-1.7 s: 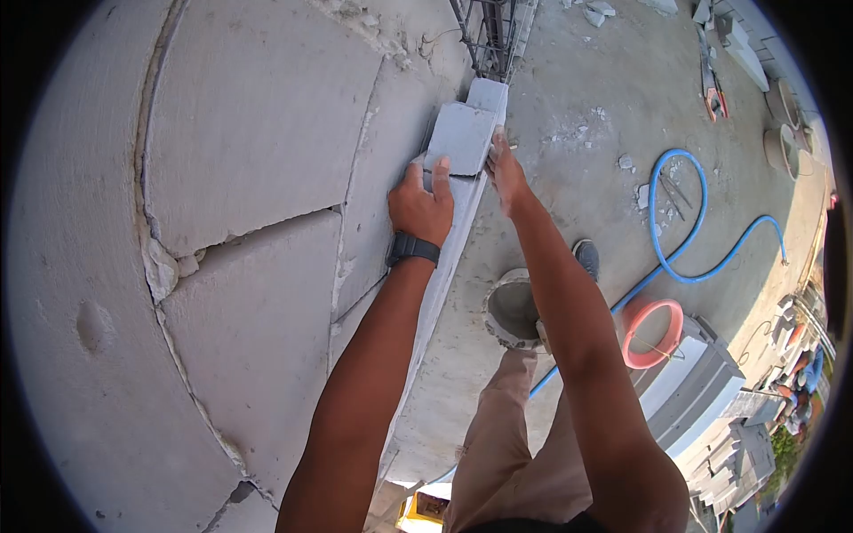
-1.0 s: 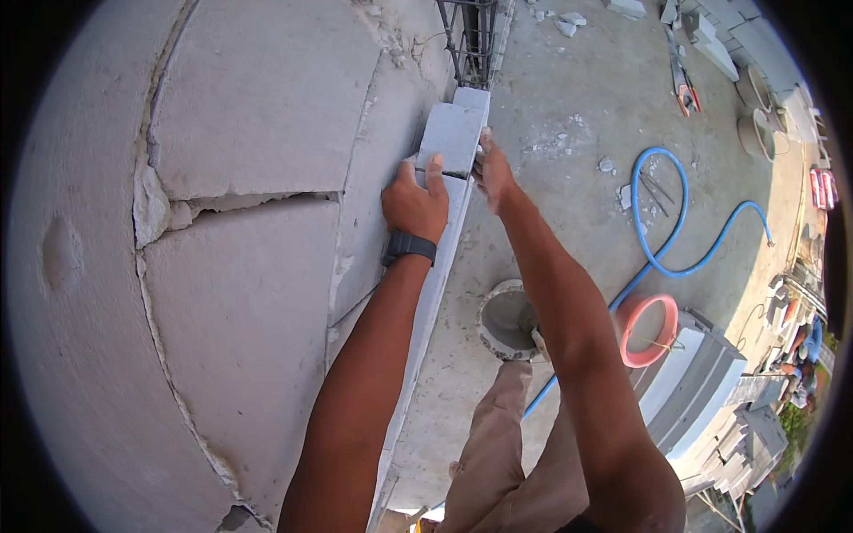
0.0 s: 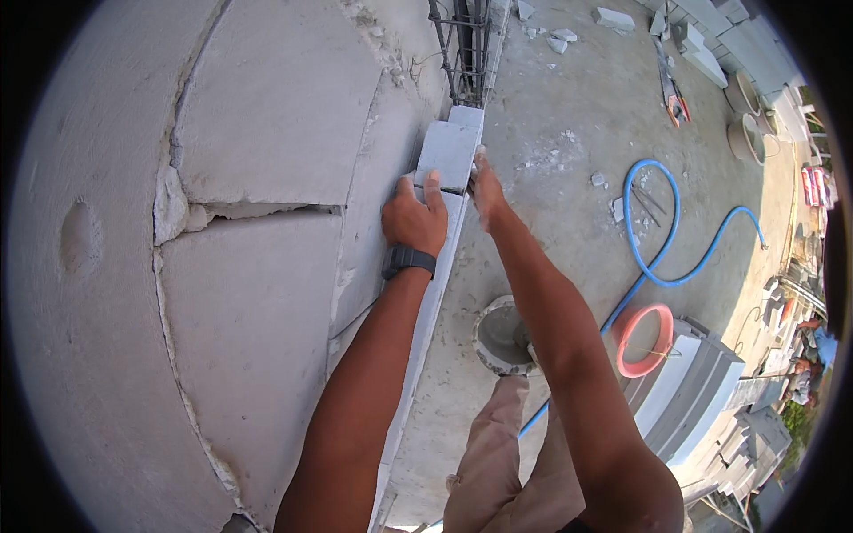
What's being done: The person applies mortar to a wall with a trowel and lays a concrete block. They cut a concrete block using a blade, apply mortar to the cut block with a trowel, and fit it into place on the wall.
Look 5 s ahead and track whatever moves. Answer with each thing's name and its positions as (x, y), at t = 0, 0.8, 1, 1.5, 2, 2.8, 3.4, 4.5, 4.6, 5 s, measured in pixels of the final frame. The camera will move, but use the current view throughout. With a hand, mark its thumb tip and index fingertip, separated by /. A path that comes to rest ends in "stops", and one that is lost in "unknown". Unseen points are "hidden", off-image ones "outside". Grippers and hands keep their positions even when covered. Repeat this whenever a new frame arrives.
right hand: (477, 145)/(458, 155) (491, 168)/(484, 166) (503, 160)/(480, 161) (542, 173)/(519, 173) (508, 148)/(496, 152) (482, 197)/(477, 196) (491, 202)/(488, 200) (493, 212)/(493, 208) (510, 220)/(509, 214) (486, 215)/(488, 209)

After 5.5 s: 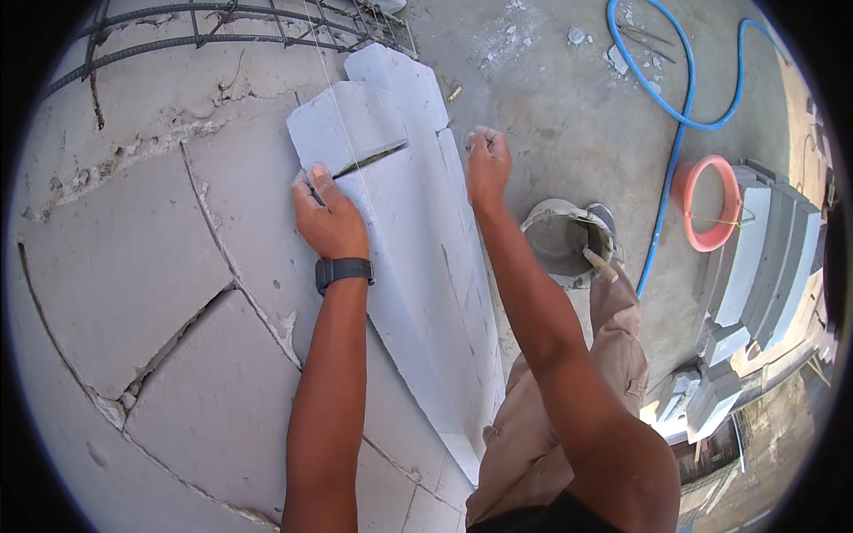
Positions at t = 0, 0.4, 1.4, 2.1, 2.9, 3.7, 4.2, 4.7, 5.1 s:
left hand: (318, 168)/(312, 170) (315, 168)/(310, 170) (311, 169)/(305, 171) (323, 168)/(328, 180) (325, 169)/(286, 153) (336, 167)/(317, 147) (330, 160)/(298, 143) (596, 314)/(575, 287) (685, 414)/(683, 398)
right hand: (478, 137)/(478, 131) (477, 164)/(477, 163) (541, 277)/(542, 276) (563, 285)/(564, 285) (559, 283)/(562, 284) (549, 261)/(550, 261) (611, 297)/(608, 297) (660, 351)/(655, 351) (681, 403)/(677, 402)

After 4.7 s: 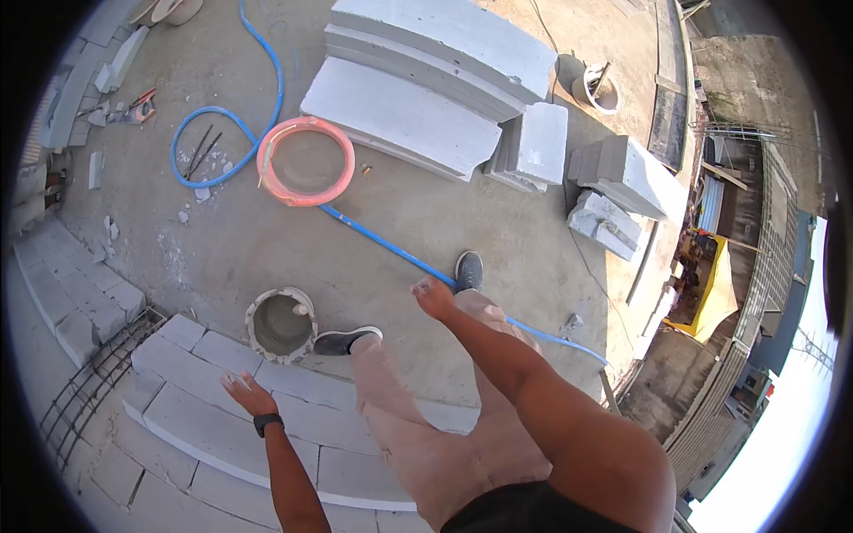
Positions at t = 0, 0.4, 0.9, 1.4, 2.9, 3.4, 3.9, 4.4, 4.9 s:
machete with long dark blade: (613, 231) (613, 231) (613, 231) (616, 236) (580, 258) (518, 198) (445, 138) (441, 150) (457, 125)
rectangular light grey concrete block: (541, 143) (541, 143) (541, 143) (541, 143) (528, 183) (441, 180) (413, 163) stops
left hand: (245, 372)/(227, 373) (520, 285)/(504, 274) (435, 294)/(411, 290) (588, 259)/(565, 255) (525, 210)/(505, 204) (401, 202)/(395, 196) (370, 183)/(373, 175) (397, 192)/(370, 185) (400, 183)/(368, 175)
right hand: (413, 286)/(421, 286) (563, 252)/(564, 254) (566, 290)/(564, 291) (601, 220)/(593, 226) (587, 301)/(587, 306) (544, 255)/(546, 253) (483, 186)/(485, 190) (474, 189)/(479, 186) (489, 185)/(484, 185)

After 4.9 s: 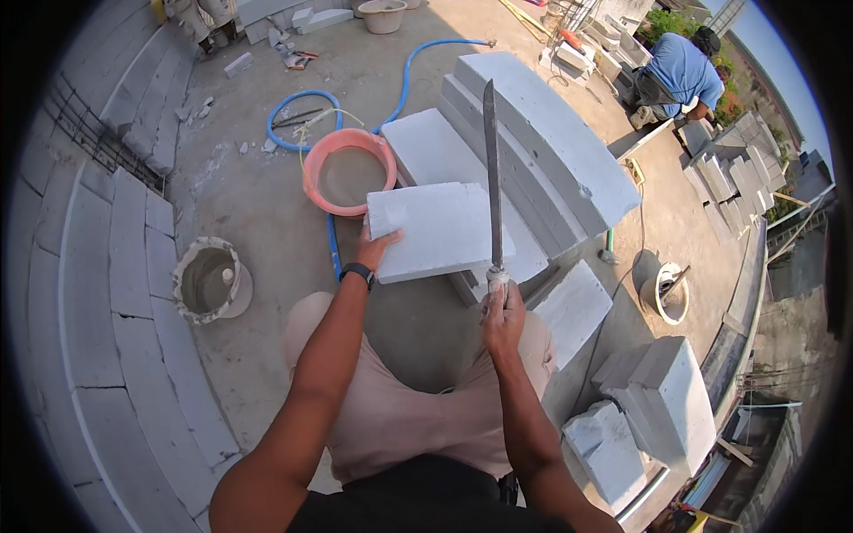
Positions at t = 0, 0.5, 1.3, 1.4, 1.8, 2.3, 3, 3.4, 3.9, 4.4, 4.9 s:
machete with long dark blade: (494, 193) (478, 223) (476, 224) (477, 224) (485, 221) (599, 163) (478, 216) (577, 169) (568, 178) (517, 184) (499, 203)
right hand: (493, 284)/(487, 291) (483, 284)/(492, 293) (481, 289)/(479, 295) (480, 286)/(481, 291) (478, 286)/(488, 292) (529, 294)/(527, 265) (490, 280)/(500, 276) (517, 286)/(524, 265) (523, 302)/(528, 276) (501, 282)/(509, 273) (508, 281)/(514, 269)

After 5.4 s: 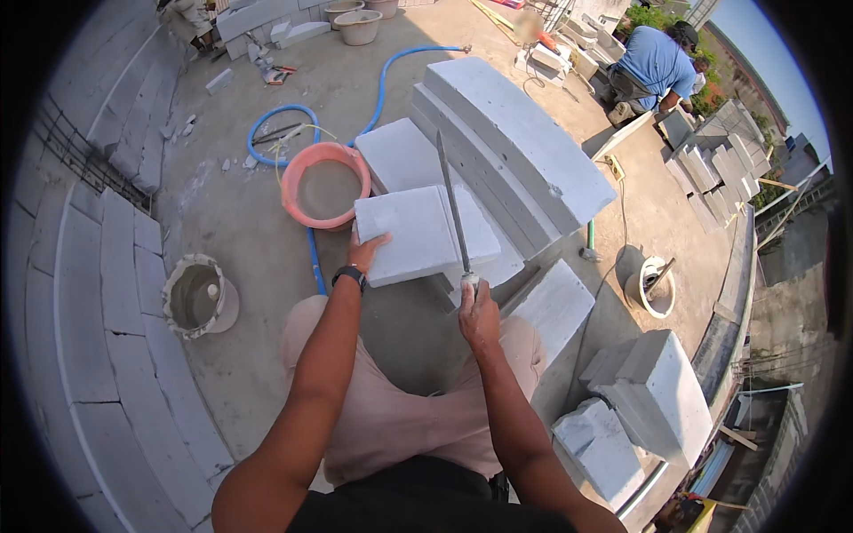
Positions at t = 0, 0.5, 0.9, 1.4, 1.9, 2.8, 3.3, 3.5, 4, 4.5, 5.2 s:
machete with long dark blade: (454, 211) (470, 235) (488, 215) (611, 142) (598, 132) (443, 248) (455, 261) (456, 251) (449, 225) (443, 210) (496, 160)
rectangular light grey concrete block: (425, 233) (426, 232) (417, 195) (409, 205) (408, 202) (404, 241) (409, 229) stops
left hand: (390, 237)/(370, 220) (378, 224)/(381, 228) (380, 210)/(357, 187) (370, 241)/(355, 209) (370, 238)/(352, 204) (339, 228)/(368, 231) (352, 225)/(364, 217) (352, 226)/(363, 223) (354, 226)/(365, 223) (357, 228)/(367, 223) (357, 227)/(360, 223)
right hand: (465, 286)/(473, 282) (475, 306)/(479, 310) (499, 294)/(498, 295) (520, 280)/(524, 258) (532, 265)/(526, 243) (465, 337)/(473, 328) (473, 332)/(480, 333) (474, 330)/(480, 327) (469, 301)/(477, 297) (459, 280)/(468, 283) (502, 275)/(500, 268)

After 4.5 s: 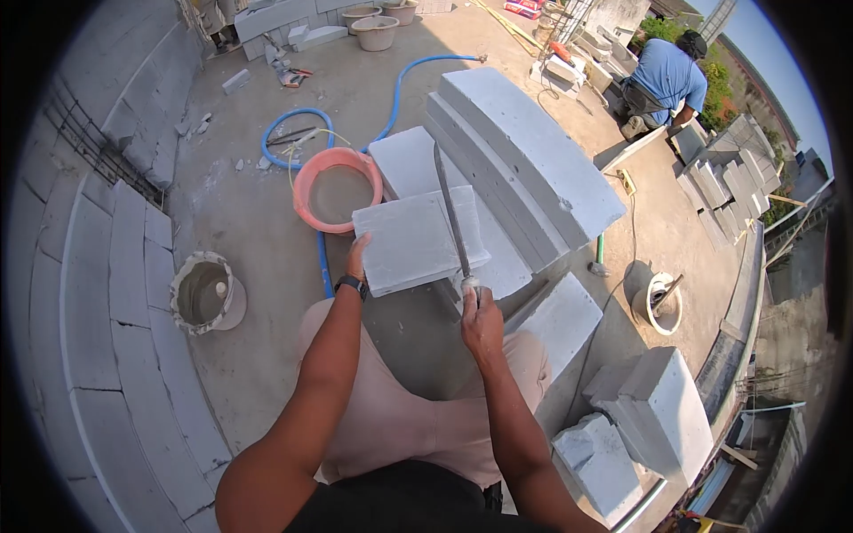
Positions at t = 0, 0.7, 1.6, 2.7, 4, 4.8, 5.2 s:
machete with long dark blade: (453, 220) (507, 172) (484, 259) (536, 260) (466, 231) (504, 194) (533, 184)
rectangular light grey concrete block: (420, 240) (419, 240) (388, 310) (393, 325) stops
left hand: (367, 234)/(378, 230) (367, 233)/(371, 229) (365, 291)/(363, 286) (486, 260)/(443, 235) (438, 239)/(445, 191) (440, 240)/(445, 190) unknown
right hand: (466, 291)/(475, 294) (508, 287)/(507, 280) (507, 323)/(510, 334) (537, 339)/(536, 337) (463, 296)/(477, 291) (483, 277)/(497, 272) (501, 271)/(506, 270)

